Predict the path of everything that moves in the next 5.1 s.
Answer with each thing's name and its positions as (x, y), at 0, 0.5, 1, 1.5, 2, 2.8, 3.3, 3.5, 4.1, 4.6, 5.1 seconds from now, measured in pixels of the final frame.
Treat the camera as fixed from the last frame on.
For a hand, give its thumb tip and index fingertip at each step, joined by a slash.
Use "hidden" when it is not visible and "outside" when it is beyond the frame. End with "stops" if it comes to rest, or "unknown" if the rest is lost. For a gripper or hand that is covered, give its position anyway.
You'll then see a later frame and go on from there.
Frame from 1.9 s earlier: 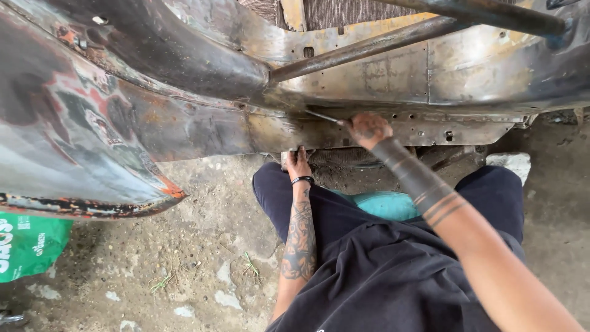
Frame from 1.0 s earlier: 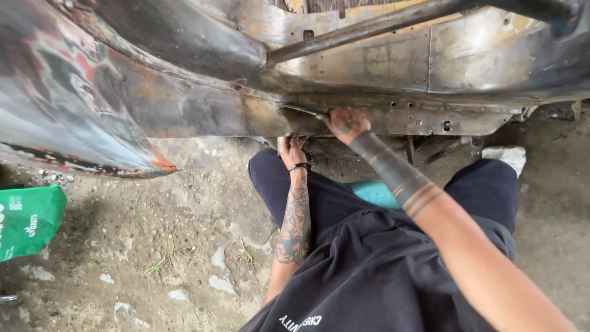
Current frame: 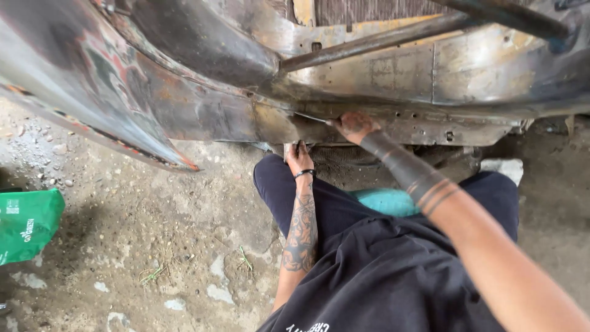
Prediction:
red-handled curved wire brush: (323, 120) (332, 126) (507, 159) (498, 165) (505, 167) (451, 159) (436, 156) (430, 158) (428, 163) (475, 157) (490, 151)
left hand: (301, 141)/(302, 141) (304, 140)/(302, 138) (333, 143)/(326, 153) (318, 125)/(293, 108) (345, 131)/(331, 117) (353, 157)/(347, 126) (349, 156)/(346, 127) (349, 155)/(346, 127) (351, 156)/(347, 127) stops
right hand: (332, 121)/(348, 134) (345, 132)/(356, 139) (509, 165)/(514, 184) (489, 174)/(486, 179) (495, 174)/(491, 179) (450, 171)/(449, 168) (433, 167)/(434, 156) (434, 167)/(435, 157) (435, 175)/(436, 161) (472, 169)/(478, 166) (487, 164)/(497, 164)

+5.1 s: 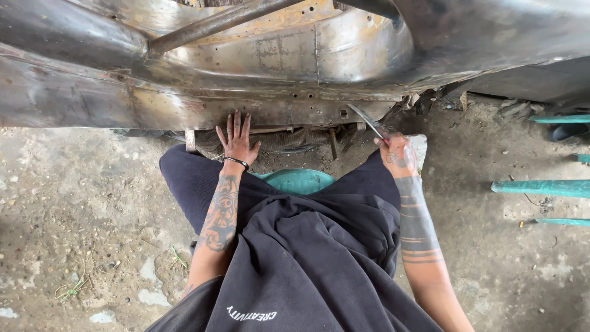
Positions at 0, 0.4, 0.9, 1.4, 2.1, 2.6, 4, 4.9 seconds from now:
red-handled curved wire brush: (373, 128) (377, 125) (376, 126) (381, 124) (370, 129) (375, 122) (385, 111) (386, 107)
right hand: (372, 141)/(381, 140) (375, 138)/(385, 141) (373, 138)/(379, 133) (380, 139)/(389, 138) (374, 140)/(380, 137) (380, 127)/(388, 129) (399, 119)/(397, 113) (399, 116)/(397, 110)

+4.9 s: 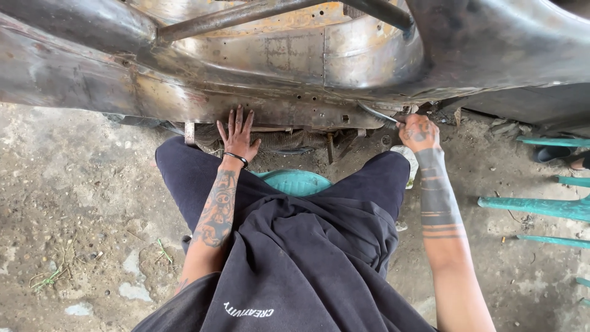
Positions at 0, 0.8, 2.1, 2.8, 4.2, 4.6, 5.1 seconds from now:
red-handled curved wire brush: (387, 117) (390, 118) (387, 118) (363, 144) stops
right hand: (399, 126)/(397, 121) (402, 126)/(400, 120) (401, 125)/(401, 119) (373, 153)/(381, 149) (366, 157)/(366, 149) stops

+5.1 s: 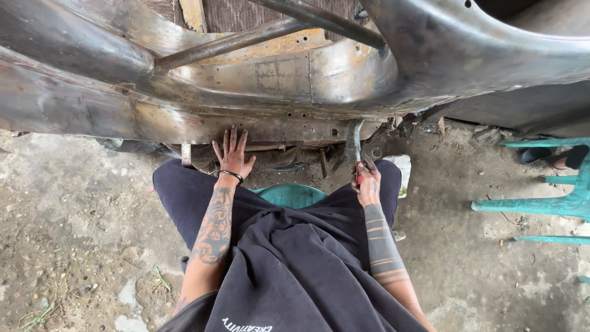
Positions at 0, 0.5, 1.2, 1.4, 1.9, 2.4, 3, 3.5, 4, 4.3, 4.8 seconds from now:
red-handled curved wire brush: (357, 152) (354, 154) (372, 154) (377, 152) (374, 149) (362, 148) (349, 150) (355, 151) (356, 149) (358, 148) (360, 147)
right hand: (360, 164)/(357, 155) (360, 164)/(358, 157) (373, 166)/(374, 157) (372, 169)/(378, 157) (372, 171)/(377, 157) (361, 166)/(365, 153) (346, 173)/(349, 156) (351, 168)/(355, 157) (353, 166)/(356, 158) (356, 165)/(358, 156) (357, 163)/(360, 155)

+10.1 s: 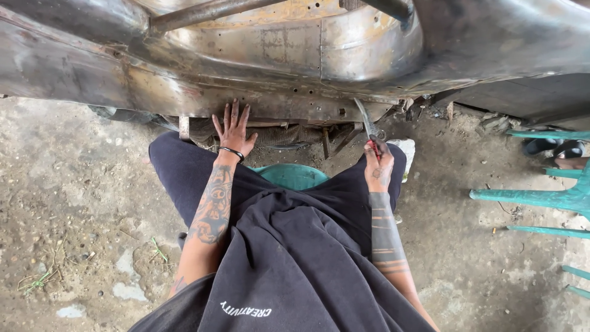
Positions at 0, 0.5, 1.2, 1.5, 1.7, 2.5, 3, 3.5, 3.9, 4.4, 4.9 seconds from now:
red-handled curved wire brush: (369, 129) (372, 129) (366, 130) (363, 130) (375, 126) (379, 123) (366, 131) (369, 132) (358, 134) (353, 134) (353, 132)
right hand: (367, 146)/(369, 139) (368, 144)/(370, 141) (366, 145)/(367, 143) (364, 145)/(365, 141) (370, 144)/(372, 138) (377, 143)/(379, 137) (372, 147)/(374, 141) (388, 145)/(374, 150) (371, 144)/(366, 146) (355, 145)/(352, 148) (354, 143)/(349, 144)

